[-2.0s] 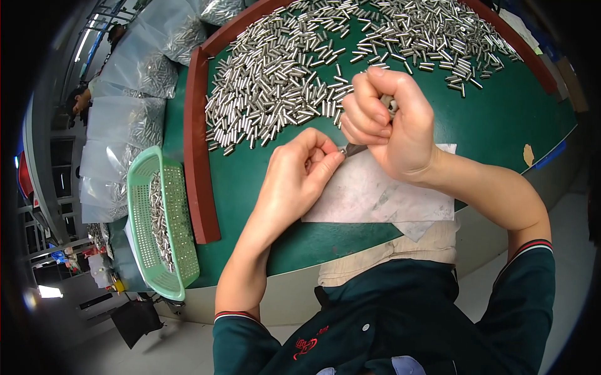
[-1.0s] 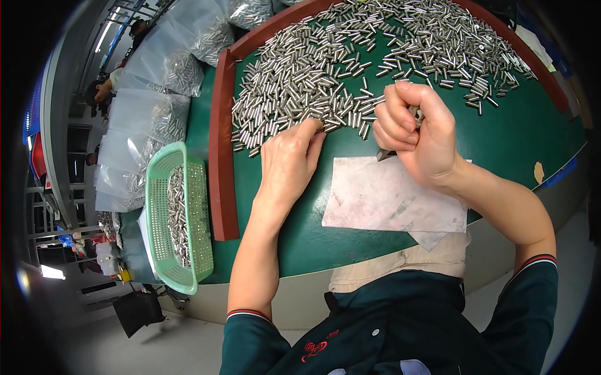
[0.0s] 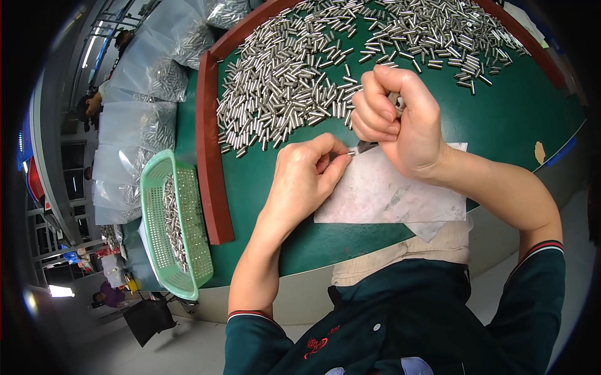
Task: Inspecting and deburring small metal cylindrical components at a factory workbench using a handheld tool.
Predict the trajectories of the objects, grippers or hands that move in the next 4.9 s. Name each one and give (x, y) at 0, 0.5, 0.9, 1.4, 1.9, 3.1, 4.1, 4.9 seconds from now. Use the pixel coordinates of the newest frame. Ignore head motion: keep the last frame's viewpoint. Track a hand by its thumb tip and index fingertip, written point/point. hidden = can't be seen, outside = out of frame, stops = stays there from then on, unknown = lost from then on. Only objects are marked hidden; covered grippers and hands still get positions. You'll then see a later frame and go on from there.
metal deburring tool: (367, 146) (371, 137) (373, 130) (377, 122) (377, 124) hidden (382, 133) (371, 147)
small metal cylinder: (351, 153) (350, 153) (307, 129) (310, 121) (299, 122) hidden hidden hidden
left hand: (341, 160)/(337, 157) (342, 159)/(336, 158) (303, 126)/(311, 130) (299, 118)/(311, 125) (287, 113)/(308, 121) (331, 129)/(328, 122) (343, 169)/(337, 161) (346, 168)/(340, 164)

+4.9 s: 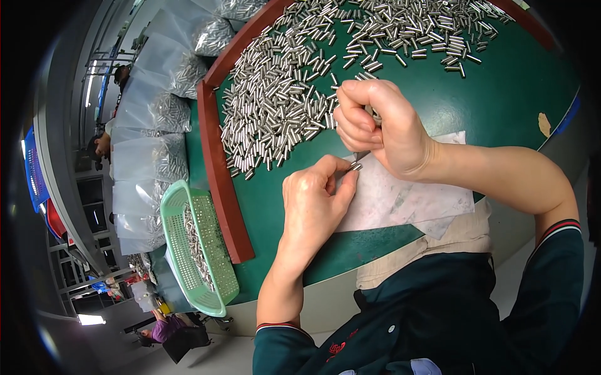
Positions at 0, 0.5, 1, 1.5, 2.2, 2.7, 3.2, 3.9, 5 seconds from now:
metal deburring tool: (362, 155) (356, 158) (350, 161) (367, 156) stops
pair of small metal cylinders: (355, 166) (355, 166) (355, 167) (356, 165) (355, 166) (355, 165) (355, 164) (354, 163) (311, 144)
left hand: (348, 176)/(342, 173) (348, 176)/(342, 174) (349, 174)/(344, 174) (347, 174)/(342, 176) (346, 174)/(339, 176) (347, 175)/(339, 176) (347, 174)/(341, 177) (347, 169)/(341, 172) (294, 138)/(319, 141)

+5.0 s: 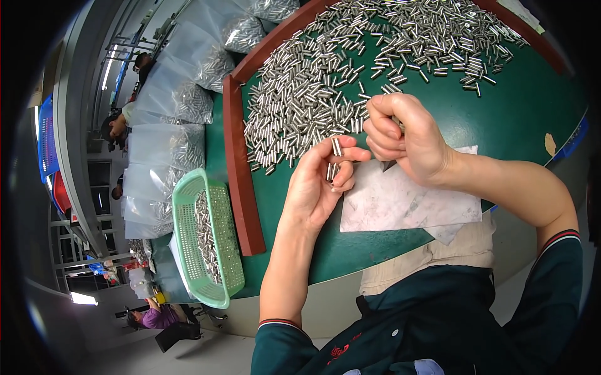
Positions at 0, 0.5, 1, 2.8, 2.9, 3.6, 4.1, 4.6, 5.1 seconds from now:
left hand: (321, 138)/(345, 144) (330, 137)/(328, 126) (335, 146)/(332, 141) (367, 181)/(360, 181) stops

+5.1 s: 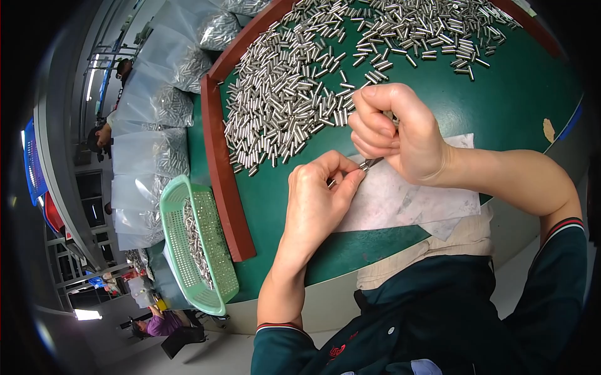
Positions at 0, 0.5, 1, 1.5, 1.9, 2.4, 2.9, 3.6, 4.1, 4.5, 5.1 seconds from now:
pair of small metal cylinders: (362, 167) (365, 169) (364, 168) (364, 169) (360, 163) (339, 143) (327, 143) hidden hidden hidden hidden
small metal cylinder: hidden hidden hidden hidden hidden hidden hidden hidden hidden (336, 154) (363, 167)
left hand: (354, 175)/(349, 176) (356, 174)/(350, 175) (355, 176)/(348, 175) (356, 178)/(348, 176) (357, 172)/(349, 172) (341, 152)/(339, 146) (327, 147)/(329, 142) (292, 128)/(292, 124) (317, 144)/(310, 144) (326, 146)/(339, 151) (358, 173)/(347, 174)
right hand: (365, 94)/(395, 128) (352, 114)/(386, 147) (361, 95)/(394, 132) unknown

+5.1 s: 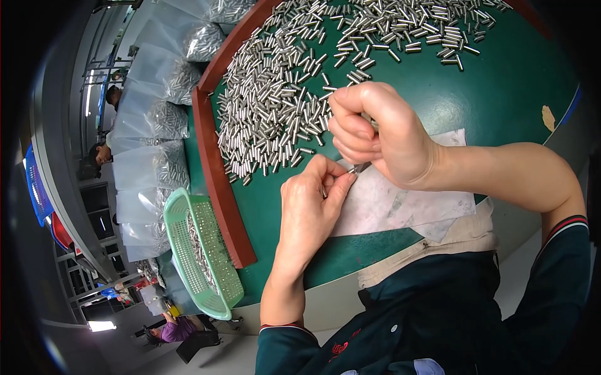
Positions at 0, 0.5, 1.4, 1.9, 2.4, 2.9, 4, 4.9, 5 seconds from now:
metal deburring tool: (362, 167) (359, 168) (350, 158) (354, 148) (377, 103) (375, 110) hidden hidden (347, 171)
small metal cylinder: (351, 171) (352, 172) (302, 153) (313, 148) hidden hidden hidden hidden hidden
small metal cylinder: hidden hidden hidden hidden hidden (305, 144) (350, 166) stops
left hand: (347, 176)/(335, 179) (347, 178)/(336, 180) (288, 153)/(304, 148) (295, 144)/(309, 137) (304, 144)/(299, 144) (295, 140)/(297, 144) (346, 173)/(335, 169) stops
right hand: (339, 93)/(377, 130) (336, 97)/(373, 131) (347, 78)/(381, 122) (344, 67)/(376, 104) (340, 101)/(363, 100) (338, 108)/(361, 107) (353, 116)/(385, 147) unknown

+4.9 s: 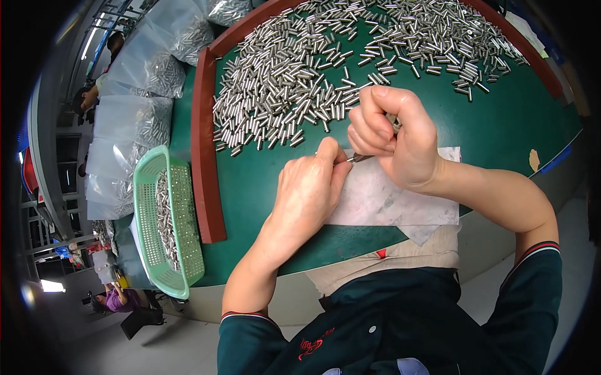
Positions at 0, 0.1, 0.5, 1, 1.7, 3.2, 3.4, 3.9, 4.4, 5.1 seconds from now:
metal deburring tool: hidden (361, 158) (359, 160) (357, 157) (379, 121) (387, 95) (384, 102) (374, 125) (362, 154) (363, 155)
small metal cylinder: (349, 160) (350, 160) (348, 161) (350, 156) (315, 120) hidden hidden hidden hidden hidden
left hand: (344, 165)/(333, 161) (344, 165)/(333, 161) (343, 166)/(332, 164) (343, 160)/(335, 156) (307, 120)/(323, 116) (232, 112)/(218, 99) (283, 121)/(279, 117) (322, 130)/(315, 128) (347, 165)/(341, 164) (348, 164)/(341, 164)

